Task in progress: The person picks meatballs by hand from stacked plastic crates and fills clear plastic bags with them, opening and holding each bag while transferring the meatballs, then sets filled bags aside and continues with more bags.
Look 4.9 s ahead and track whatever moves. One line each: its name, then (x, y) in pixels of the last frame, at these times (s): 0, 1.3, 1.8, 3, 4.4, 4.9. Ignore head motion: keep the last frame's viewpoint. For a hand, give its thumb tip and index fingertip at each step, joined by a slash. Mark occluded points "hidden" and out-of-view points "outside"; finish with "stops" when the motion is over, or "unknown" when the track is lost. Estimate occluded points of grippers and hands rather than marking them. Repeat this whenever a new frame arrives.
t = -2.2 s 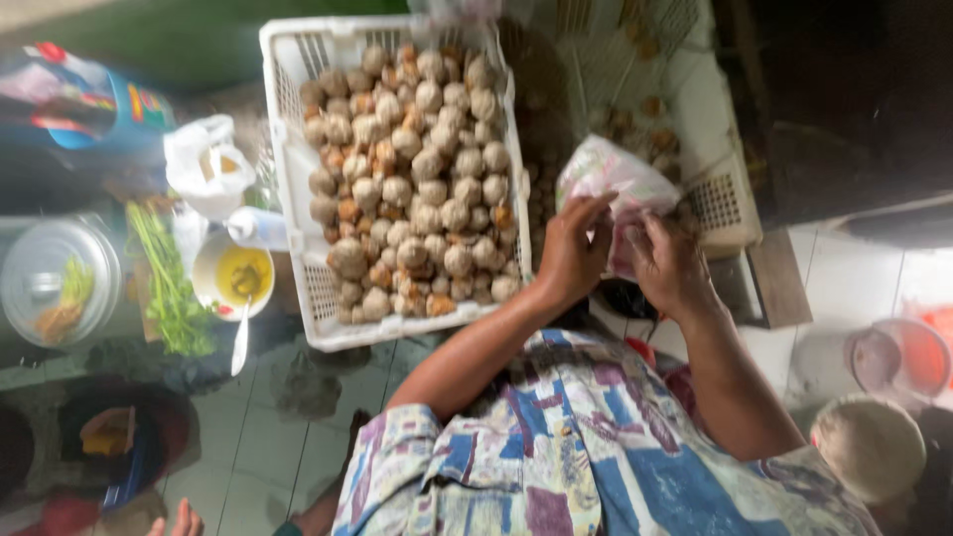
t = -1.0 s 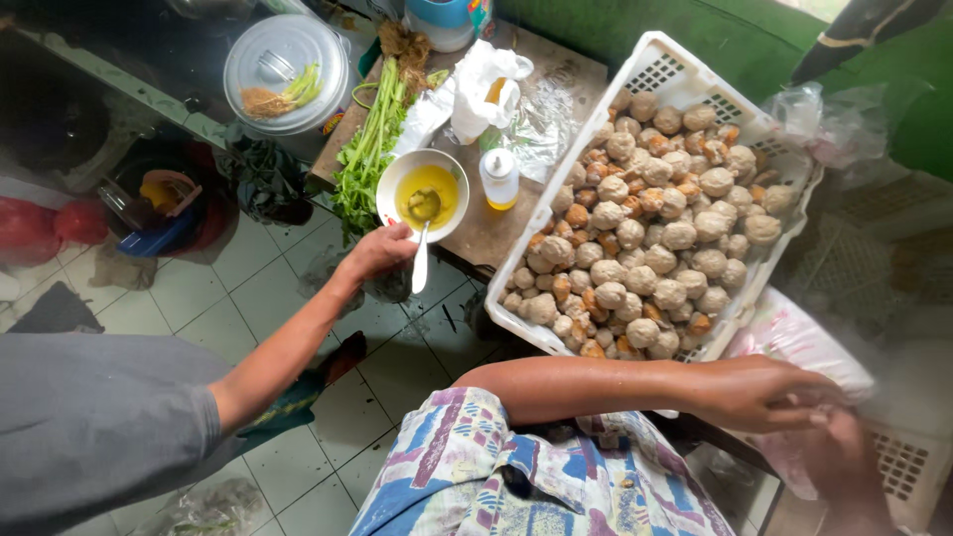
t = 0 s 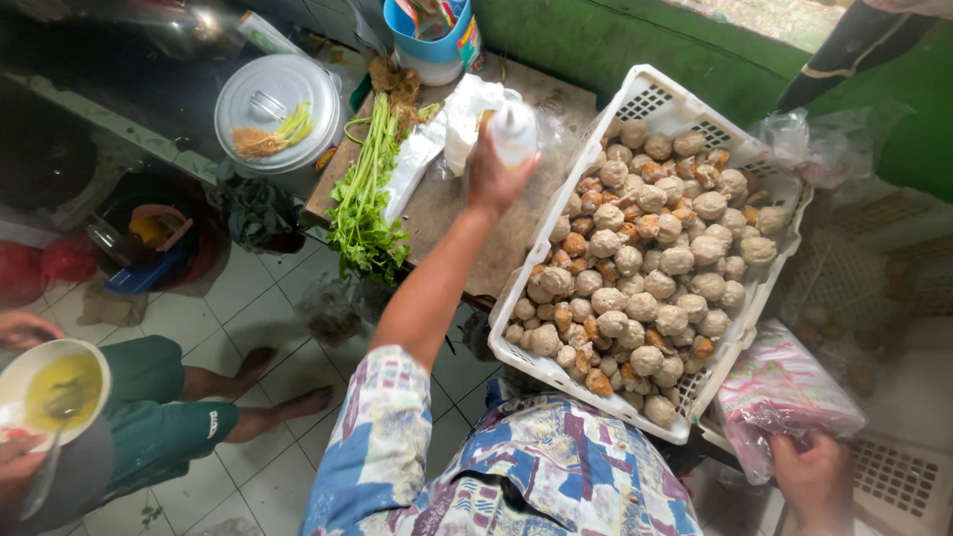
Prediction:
pack of printed plastic bags: (782, 396) (521, 203) (470, 239) (424, 215) (463, 231) (454, 231)
squeeze bottle of yellow oil: (512, 134) hidden (537, 126) stops
left hand: (540, 155)/(499, 119) (387, 210)/(423, 161) (462, 226)/(458, 203) (464, 259)/(454, 244) (469, 210)/(466, 212) (478, 257)/(475, 235)
right hand: (776, 430)/(788, 434) (565, 244)/(563, 211) (719, 384)/(733, 366) (895, 454)/(914, 442) (483, 256)/(497, 257) (577, 192)/(572, 200)

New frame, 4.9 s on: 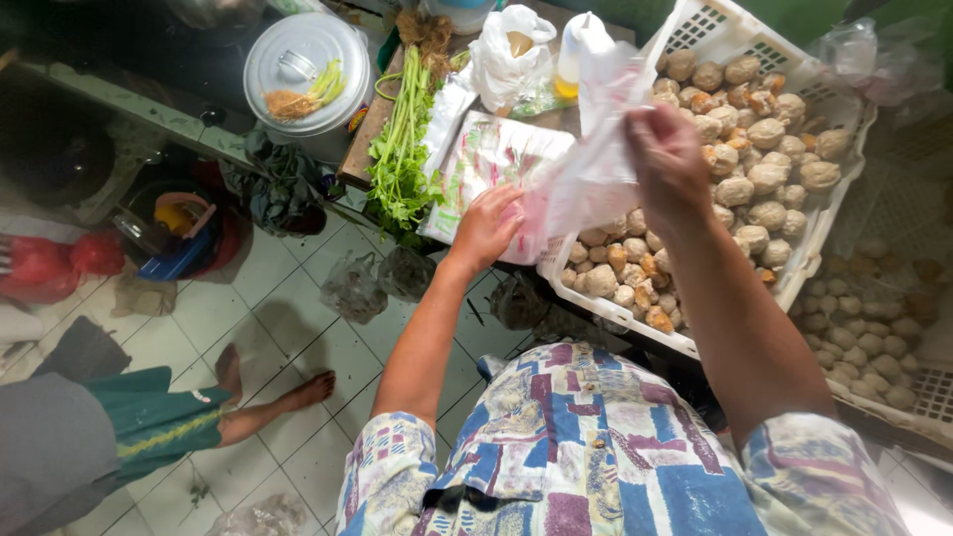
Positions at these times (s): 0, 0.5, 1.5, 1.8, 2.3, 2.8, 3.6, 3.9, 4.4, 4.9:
clear plastic bag with pink print: (596, 156) (607, 215) (830, 364) (818, 347) (817, 380) (744, 364) (662, 387) (627, 365) (595, 378) (548, 404)
left hand: (522, 205)/(516, 184) (568, 205)/(578, 192) (406, 186)/(409, 168) (481, 230)/(470, 211) (726, 350)/(730, 332) (800, 401)/(816, 379) (648, 393)/(684, 363) (607, 408)/(620, 352) (591, 427)/(593, 424) (561, 429)/(565, 413)
right hand: (632, 122)/(626, 132) (640, 215)/(643, 212) outside outside (913, 401)/(888, 358) (831, 425)/(801, 389) (702, 362)/(697, 336) (692, 359)/(692, 361) (753, 255)/(761, 245) (788, 178)/(784, 144)

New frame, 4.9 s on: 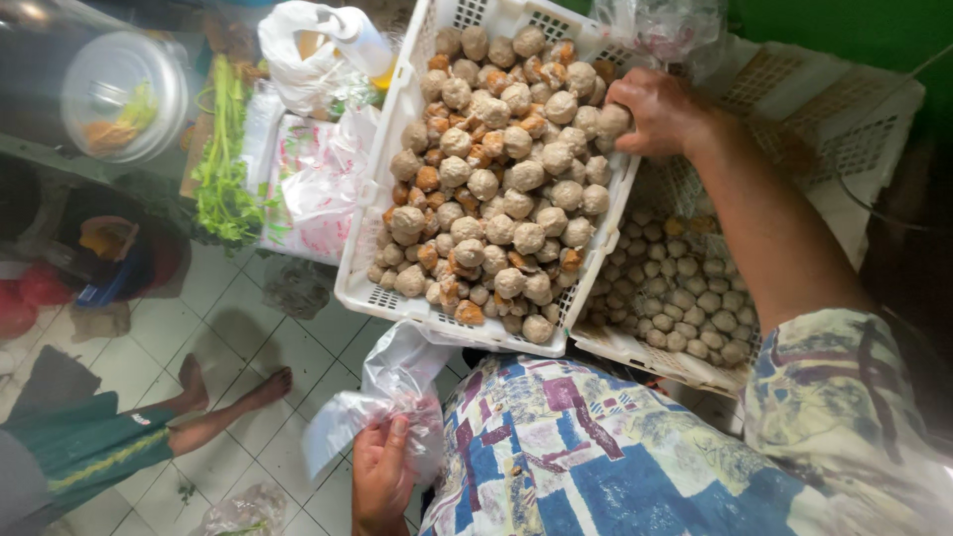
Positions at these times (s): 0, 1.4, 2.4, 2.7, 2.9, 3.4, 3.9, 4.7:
clear plastic bag with pink print: (387, 402) (396, 392) (386, 361) (418, 347) (437, 353) (436, 331) (458, 350) (395, 370)
left hand: (399, 425)/(408, 407) (425, 380)/(434, 383) (419, 366)/(419, 350) (439, 352)/(442, 337) (451, 337)/(450, 326) (454, 310)/(478, 310) (434, 369)/(434, 344) (365, 405)/(373, 375)
right hand: (625, 138)/(618, 102) (549, 202)/(551, 192) (518, 76)/(524, 54) (496, 90)/(499, 75) (495, 47)/(484, 58) (490, 321)/(476, 308) (531, 354)/(533, 345) (471, 291)/(458, 277)

